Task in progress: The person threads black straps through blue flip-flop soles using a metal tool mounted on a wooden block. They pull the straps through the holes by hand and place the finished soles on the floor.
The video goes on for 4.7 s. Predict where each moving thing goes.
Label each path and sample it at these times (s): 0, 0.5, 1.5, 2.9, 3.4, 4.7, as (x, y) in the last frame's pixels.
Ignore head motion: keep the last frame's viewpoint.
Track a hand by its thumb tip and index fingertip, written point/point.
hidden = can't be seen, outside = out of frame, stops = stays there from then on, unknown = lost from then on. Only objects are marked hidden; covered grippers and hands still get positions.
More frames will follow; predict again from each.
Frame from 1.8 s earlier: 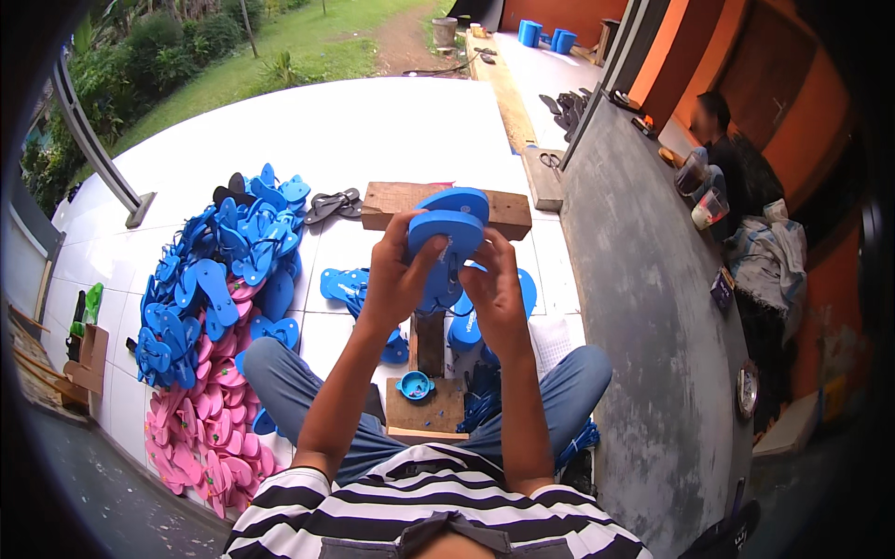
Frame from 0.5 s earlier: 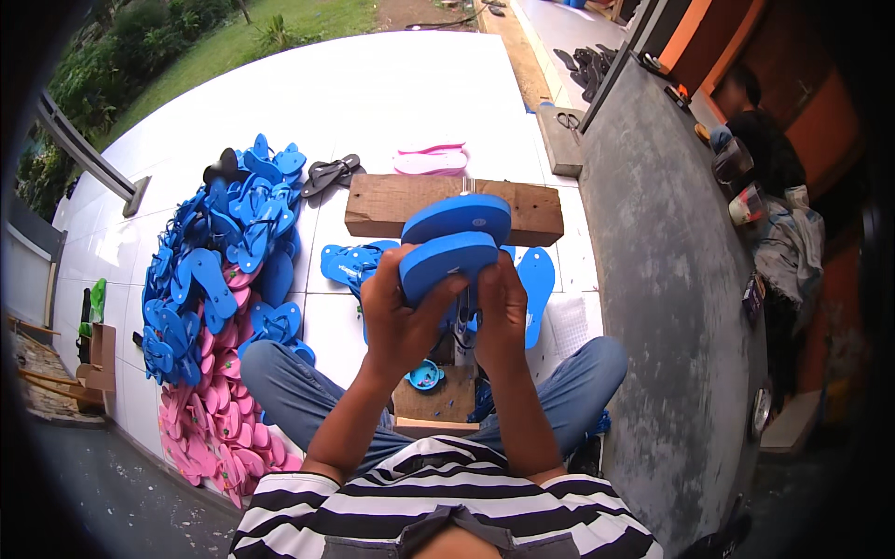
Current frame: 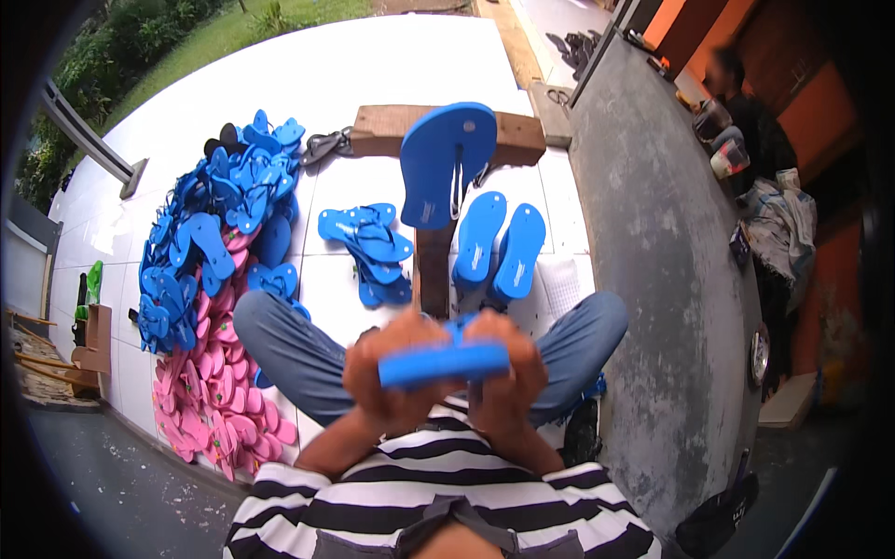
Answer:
blue flip-flop with strap: (443, 362) (445, 363) (397, 318) (451, 371) (457, 374) (438, 357)
dark blue flip-flop strap: hidden hidden hidden (504, 348) (515, 295) (509, 228)
left hand: (453, 249)/(429, 234) (460, 388)/(452, 367) (356, 282)/(355, 271) (405, 371)/(409, 362) (426, 369)/(425, 357) (448, 273)/(452, 262)
right hand: (510, 270)/(492, 243) (453, 353)/(461, 320) (447, 338)/(444, 336) (511, 342)/(507, 347) (523, 280)/(516, 277) (513, 203)/(496, 190)

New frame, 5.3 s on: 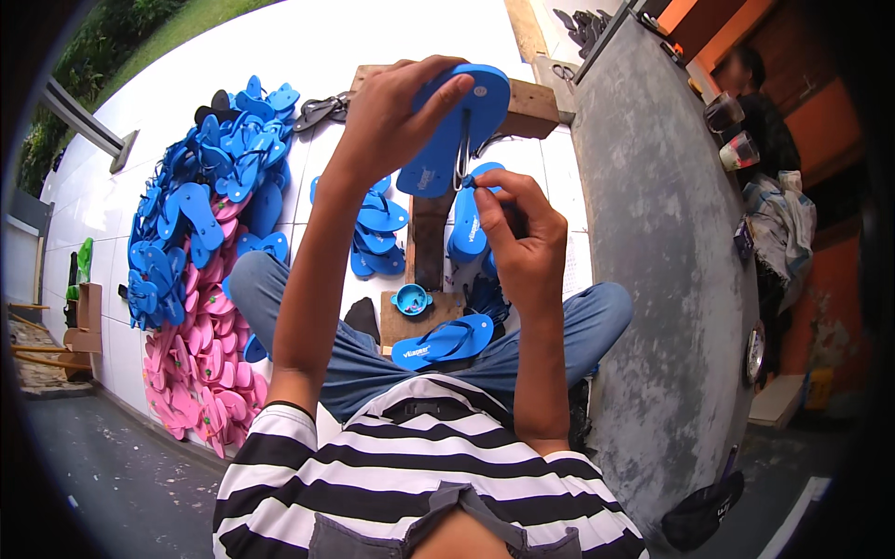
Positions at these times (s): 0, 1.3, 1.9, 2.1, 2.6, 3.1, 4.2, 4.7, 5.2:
blue flip-flop sole: (452, 129) (446, 311) (447, 209) (432, 215) (478, 207) (475, 226) (482, 113) stops
dark blue flip-flop strap: (487, 214) (455, 385) (455, 302) (425, 283) (442, 254) hidden (434, 224) (448, 231) (442, 212)
left hand: (466, 86)/(455, 66) (450, 323)/(439, 288) (453, 224)/(452, 178) (440, 222)/(431, 185) (396, 237)/(408, 196) (447, 256)/(437, 223) (451, 127)/(432, 123) (446, 253)/(438, 247) (359, 206)/(353, 195)
right hand: (478, 198)/(480, 185) (453, 331)/(485, 290) (470, 231)/(429, 269) (488, 221)/(412, 265) (510, 218)/(498, 201) (456, 263)/(482, 217) (478, 146)/(546, 140) (447, 243)/(456, 235) (502, 240)/(498, 238)

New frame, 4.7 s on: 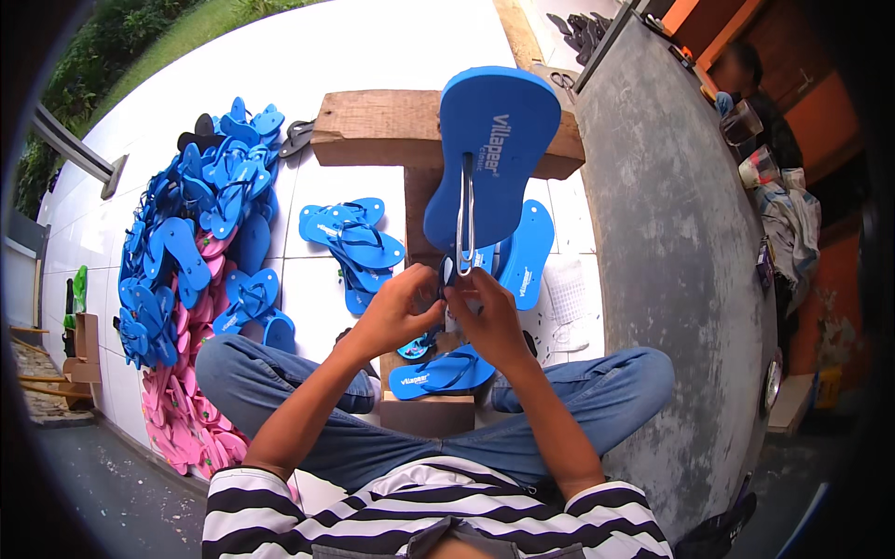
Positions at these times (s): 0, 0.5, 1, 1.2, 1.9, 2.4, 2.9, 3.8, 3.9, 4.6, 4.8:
blue flip-flop sole: (487, 157) (487, 157) (487, 157) (487, 157) (479, 157) (491, 186) (498, 192) (429, 312) (429, 309) (424, 332) (426, 332)
dark blue flip-flop strap: (446, 279) (439, 267) (464, 311) (469, 350) (477, 322) (477, 343) (438, 344) (412, 336) (409, 343) (432, 396) (431, 392)
left hand: (445, 303)/(436, 295) (341, 262)/(334, 248) (457, 327)/(454, 298) (452, 354)/(455, 318) (460, 120)/(437, 90) (486, 186)/(467, 163) (496, 153)/(519, 161) (402, 263)/(428, 266) (411, 270)/(428, 268) (436, 307)/(431, 293) (435, 311)/(429, 307)
right hand: (446, 293)/(456, 281) (509, 291)/(504, 287) (478, 293)/(442, 277) (467, 319)/(432, 306) (487, 270)/(468, 249) (476, 242)/(463, 238) (478, 204)/(507, 99) (425, 330)/(442, 323) (424, 328)/(439, 322) (447, 319)/(421, 336) (448, 324)/(428, 338)

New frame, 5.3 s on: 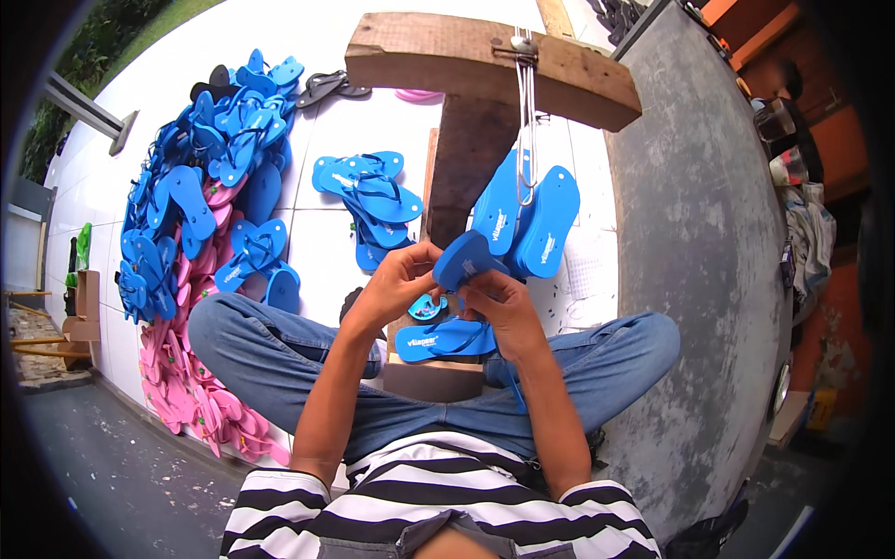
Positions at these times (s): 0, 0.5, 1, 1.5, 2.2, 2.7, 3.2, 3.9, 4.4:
blue flip-flop sole: (468, 270) (441, 273) (411, 248) (453, 248) (470, 221) (480, 98) (480, 98) (480, 98) (478, 108)
dark blue flip-flop strap: (498, 347) (460, 323) (433, 300) hidden hidden (416, 196) (428, 223) (475, 205) (465, 190)
left hand: (449, 270)/(452, 270) (454, 239)/(463, 209) (390, 203)/(414, 154) (488, 296)/(461, 217) (530, 250)/(453, 140) (461, 100)/(398, 22) (443, 311)/(446, 294) (416, 126)/(389, 82) (528, 40)/(500, 11)
right hand: (465, 290)/(464, 290) (442, 293)/(443, 297) (413, 332)/(429, 332) (496, 265)/(498, 230) (517, 256)/(548, 233) (473, 169)/(503, 170) (498, 308)/(495, 304) (555, 191)/(512, 233) (521, 183)/(495, 228)

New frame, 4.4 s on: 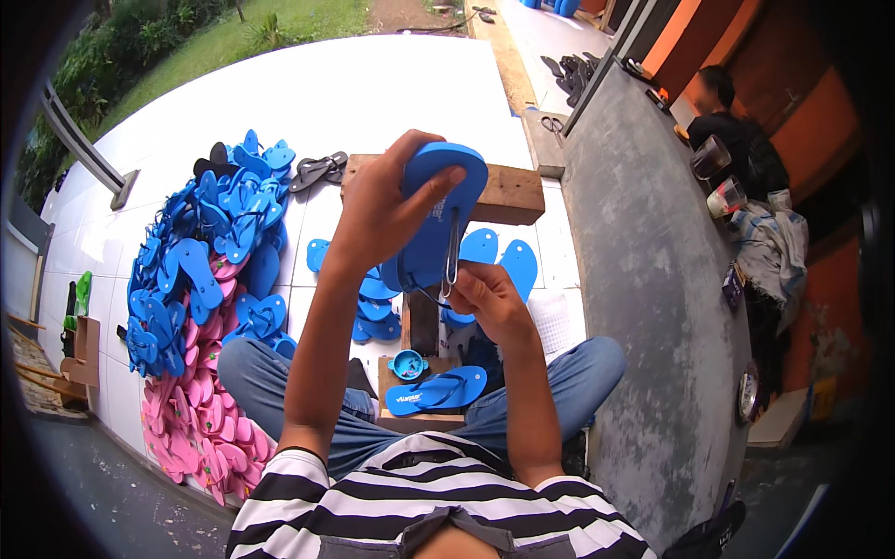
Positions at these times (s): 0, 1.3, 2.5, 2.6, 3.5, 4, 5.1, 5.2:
blue flip-flop with strap: (436, 391) (436, 391) (436, 391) (436, 391) (425, 367) (422, 354) (351, 257) (378, 234)
blue flip-flop sole: (435, 217) (418, 371) (390, 386) (373, 361) (324, 320) (386, 306) (357, 266) (361, 268)
dark blue flip-flop strap: (420, 286) hidden (402, 398) (396, 373) (327, 306) (387, 299) hidden hidden
left hand: (460, 173)/(444, 146) (440, 390)/(413, 357) (386, 369)/(372, 356) (355, 340)/(344, 333) (347, 372)/(329, 335) (361, 350)/(378, 329) (352, 287)/(341, 286) (358, 297)/(341, 303)
right hand: (462, 273)/(450, 303) (429, 386)/(438, 358) (419, 388)/(413, 369) (439, 382)/(438, 349) (468, 423)/(491, 361) (419, 405)/(463, 354) (416, 344)/(425, 332) (430, 333)/(439, 323)

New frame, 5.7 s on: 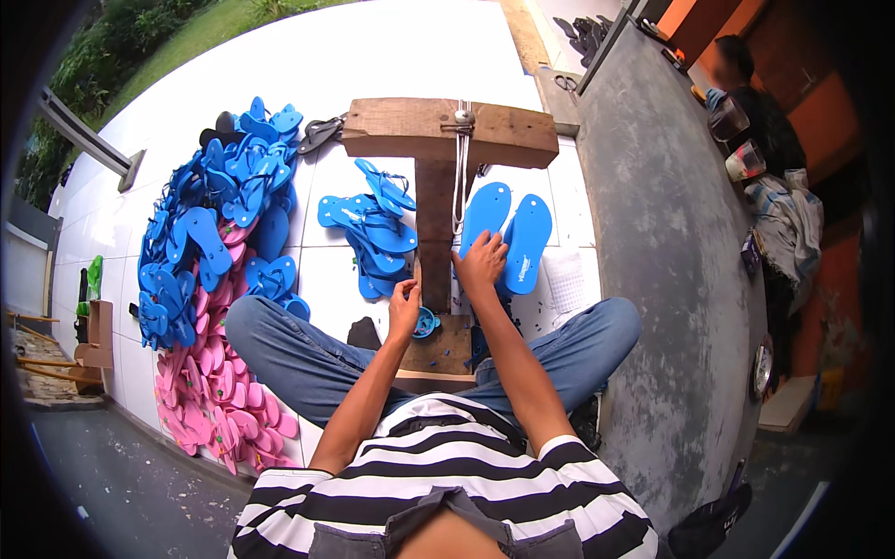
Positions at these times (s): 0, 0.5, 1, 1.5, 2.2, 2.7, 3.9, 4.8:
blue flip-flop sole: (484, 224) (449, 284) (441, 261) (446, 248) (452, 242) (457, 153) stops
blue flip-flop sole: (524, 243) (524, 243) (524, 243) (524, 243) (524, 243) hidden (481, 281) (470, 243)
left hand: (417, 285)/(414, 280) (449, 268)/(436, 239) (335, 387)/(375, 306) (161, 463)/(280, 539) (451, 268)/(432, 237) (457, 157)/(435, 118) (451, 300)/(453, 269) (456, 261)/(427, 215)
right hand: (457, 251)/(489, 234) (430, 341)/(481, 303) (465, 283)/(479, 257) (466, 274)/(485, 245) (463, 269)/(480, 239) (481, 176)/(509, 170) (476, 307)/(517, 275) (470, 267)/(505, 223)

